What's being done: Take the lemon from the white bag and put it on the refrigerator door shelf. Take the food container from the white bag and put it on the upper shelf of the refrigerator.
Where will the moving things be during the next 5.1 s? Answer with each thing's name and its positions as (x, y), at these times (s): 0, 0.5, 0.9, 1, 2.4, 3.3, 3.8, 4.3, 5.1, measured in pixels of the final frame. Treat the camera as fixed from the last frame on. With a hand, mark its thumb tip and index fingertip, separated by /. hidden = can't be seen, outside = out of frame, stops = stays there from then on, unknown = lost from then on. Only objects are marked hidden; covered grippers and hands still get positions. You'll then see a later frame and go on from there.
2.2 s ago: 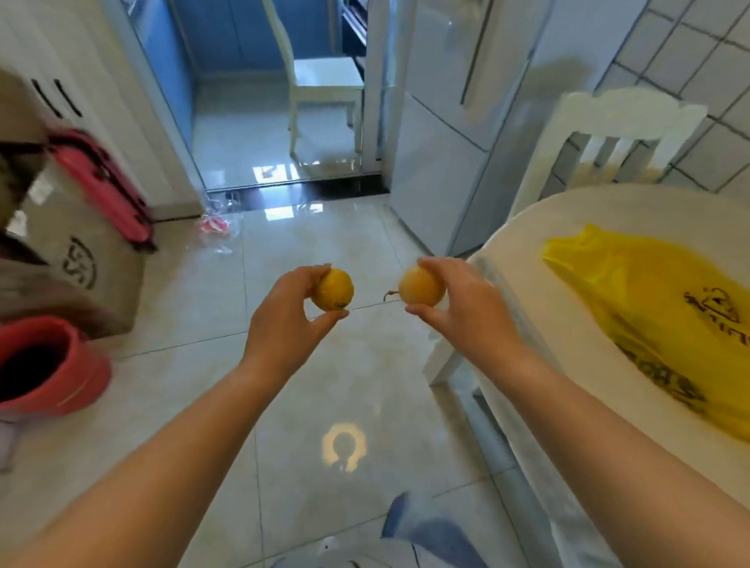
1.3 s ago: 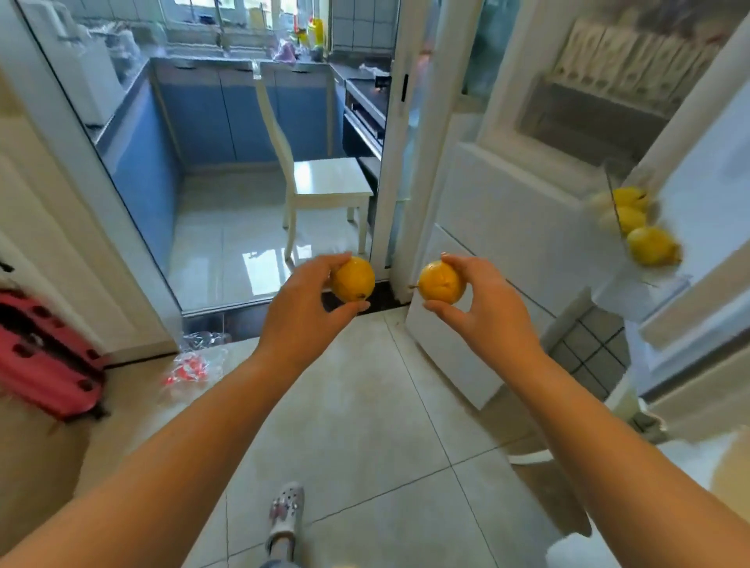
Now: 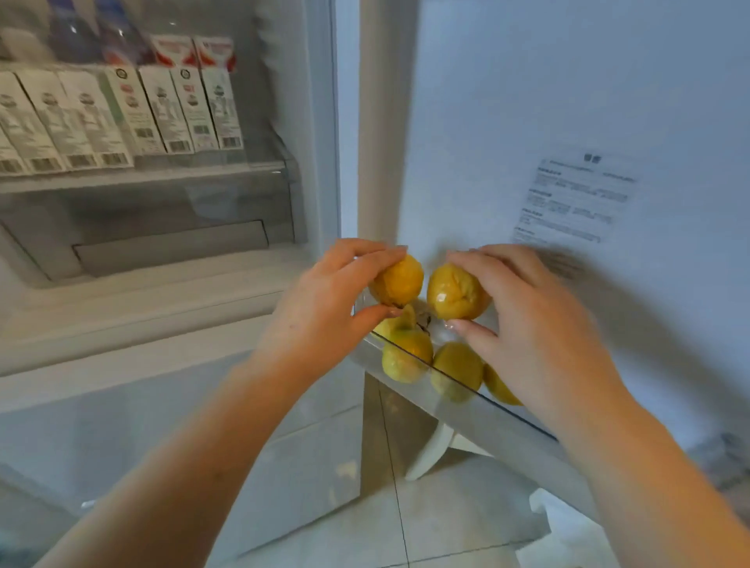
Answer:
yellow lemon: (397, 280) (395, 302) (402, 309) (386, 311) hidden hidden hidden hidden hidden
yellow lemon with stem: (457, 290) (444, 317) (451, 318) (449, 319) hidden hidden hidden hidden hidden
left hand: (394, 307)/(402, 244) (394, 315)/(417, 280) (404, 315)/(430, 277) (402, 315)/(420, 272) outside outside outside outside outside
right hand: (447, 324)/(443, 254) (430, 341)/(435, 287) (441, 339)/(444, 284) (441, 342)/(443, 288) unknown

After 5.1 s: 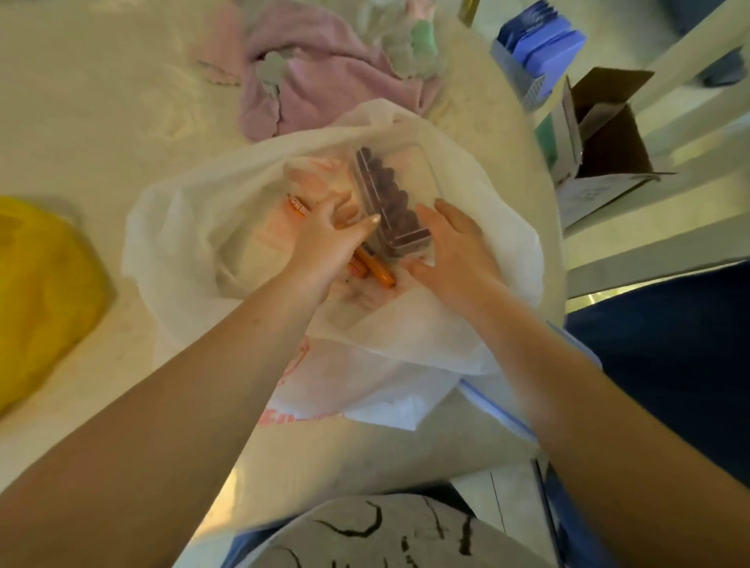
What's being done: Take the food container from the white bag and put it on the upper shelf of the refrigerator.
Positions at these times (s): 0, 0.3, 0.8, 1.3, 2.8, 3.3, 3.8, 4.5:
clear food container of dark fruit: (396, 196) (396, 192) (391, 179) (374, 183) hidden hidden hidden hidden
left hand: (377, 215)/(350, 193) (400, 204)/(375, 181) (391, 194)/(395, 170) (358, 203)/(375, 195) unknown
right hand: (406, 257)/(421, 198) (407, 237)/(434, 179) (376, 221)/(426, 149) (366, 212)/(413, 145) unknown

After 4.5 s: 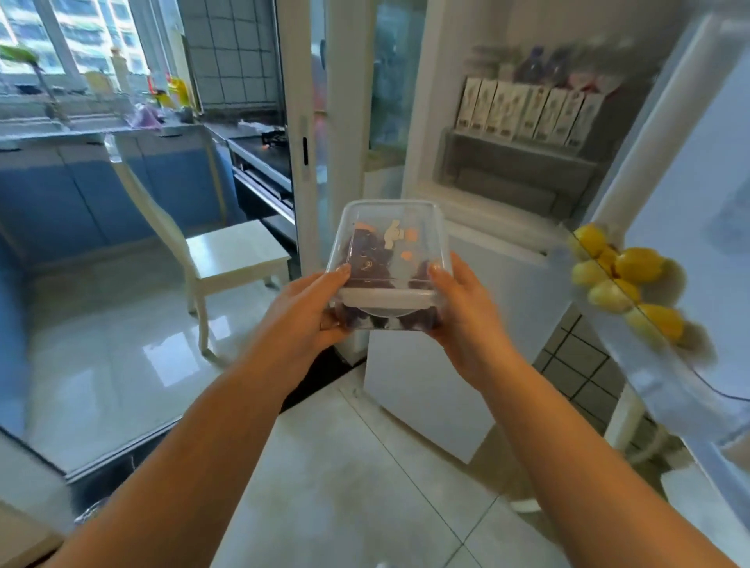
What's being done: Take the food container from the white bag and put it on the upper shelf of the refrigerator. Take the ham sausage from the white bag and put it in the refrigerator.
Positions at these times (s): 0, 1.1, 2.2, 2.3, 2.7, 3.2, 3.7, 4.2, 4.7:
clear food container of dark fruit: (390, 263) outside outside outside outside outside outside outside hidden
left hand: (349, 269)/(356, 274) outside outside outside outside outside outside (490, 89)/(503, 41) (480, 241)/(514, 203)
right hand: (426, 265)/(418, 253) outside outside outside outside outside outside (529, 82)/(547, 26) (508, 272)/(548, 235)

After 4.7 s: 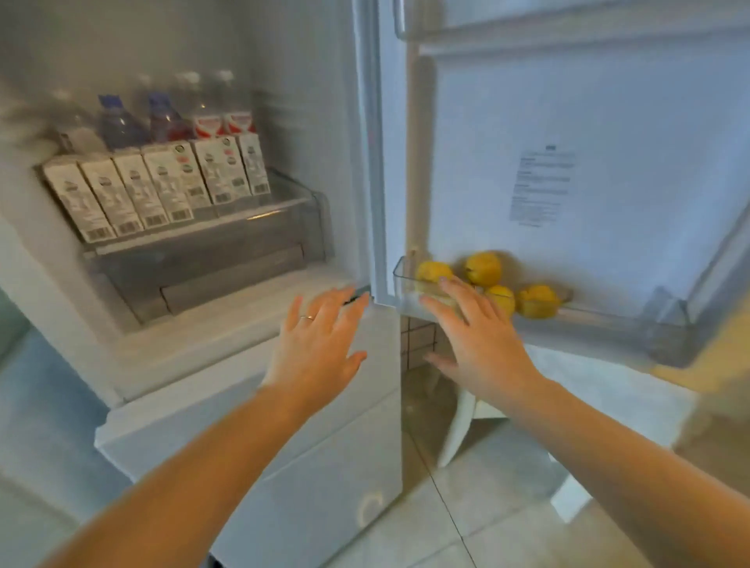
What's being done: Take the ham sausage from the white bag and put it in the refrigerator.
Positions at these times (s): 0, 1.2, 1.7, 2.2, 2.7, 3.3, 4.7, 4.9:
pair of orange ham sausages: hidden hidden (742, 240) (742, 240) (742, 240) (742, 240) outside outside
left hand: (359, 365)/(358, 298) outside outside outside outside outside outside outside
right hand: (429, 368)/(427, 304) outside outside outside outside outside outside outside

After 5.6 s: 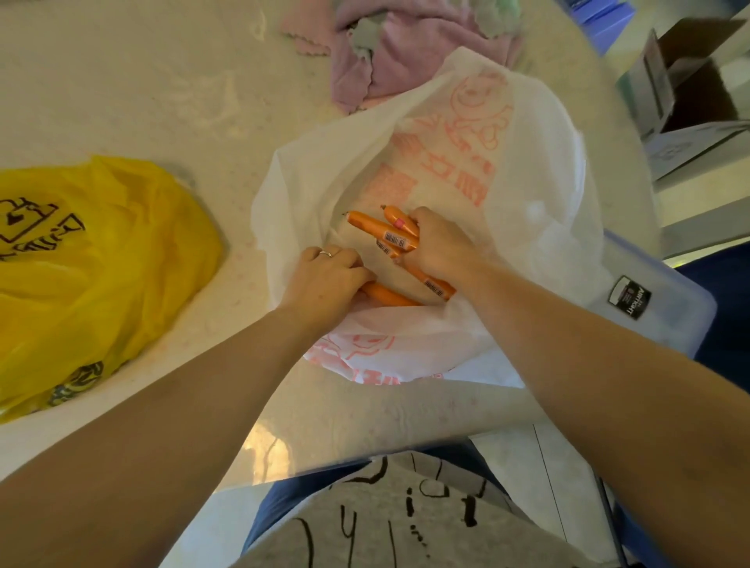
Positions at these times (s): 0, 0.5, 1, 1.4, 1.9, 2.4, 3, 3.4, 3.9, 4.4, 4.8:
pair of orange ham sausages: (389, 292) (424, 289) (397, 239) (246, 261) outside outside hidden hidden hidden hidden hidden
pair of orange ham sausages: (389, 228) (459, 219) (471, 197) (353, 212) outside outside hidden hidden hidden hidden hidden
left hand: (362, 287)/(373, 276) (399, 278)/(422, 254) (389, 264)/(380, 253) (270, 262)/(276, 246) outside unknown
right hand: (388, 255)/(404, 219) (447, 246)/(463, 219) (452, 225)/(468, 201) (330, 219)/(319, 192) outside outside unknown

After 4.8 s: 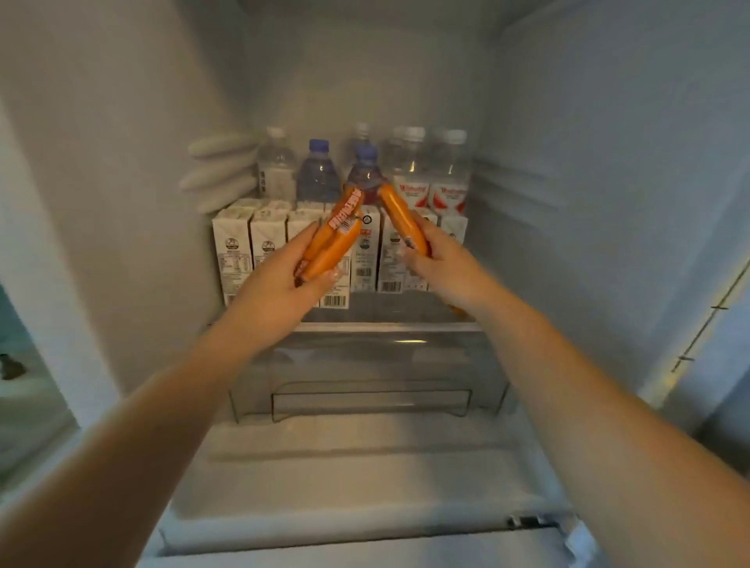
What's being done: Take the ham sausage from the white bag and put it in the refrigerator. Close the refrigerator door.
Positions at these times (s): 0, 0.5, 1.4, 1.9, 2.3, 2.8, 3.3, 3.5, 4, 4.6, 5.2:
pair of orange ham sausages: (329, 240) (350, 290) (402, 310) (437, 313) (431, 313) (428, 313) (423, 312) stops
pair of orange ham sausages: (407, 226) (401, 289) (417, 295) stops
left hand: (342, 267)/(330, 208) (344, 311)/(350, 254) (402, 325)/(408, 284) (441, 323)/(436, 292) (396, 323)/(408, 308) (411, 325)/(394, 306) (421, 332)/(403, 287) (404, 355)/(403, 328) (373, 447)/(373, 401) unknown
right hand: (393, 244)/(401, 207) (400, 309)/(380, 266) (446, 274)/(438, 250) (448, 325)/(439, 300) (478, 311)/(468, 293) (432, 324)/(446, 294) (434, 323)/(460, 284) (436, 339)/(455, 288) (443, 431)/(460, 349) unknown

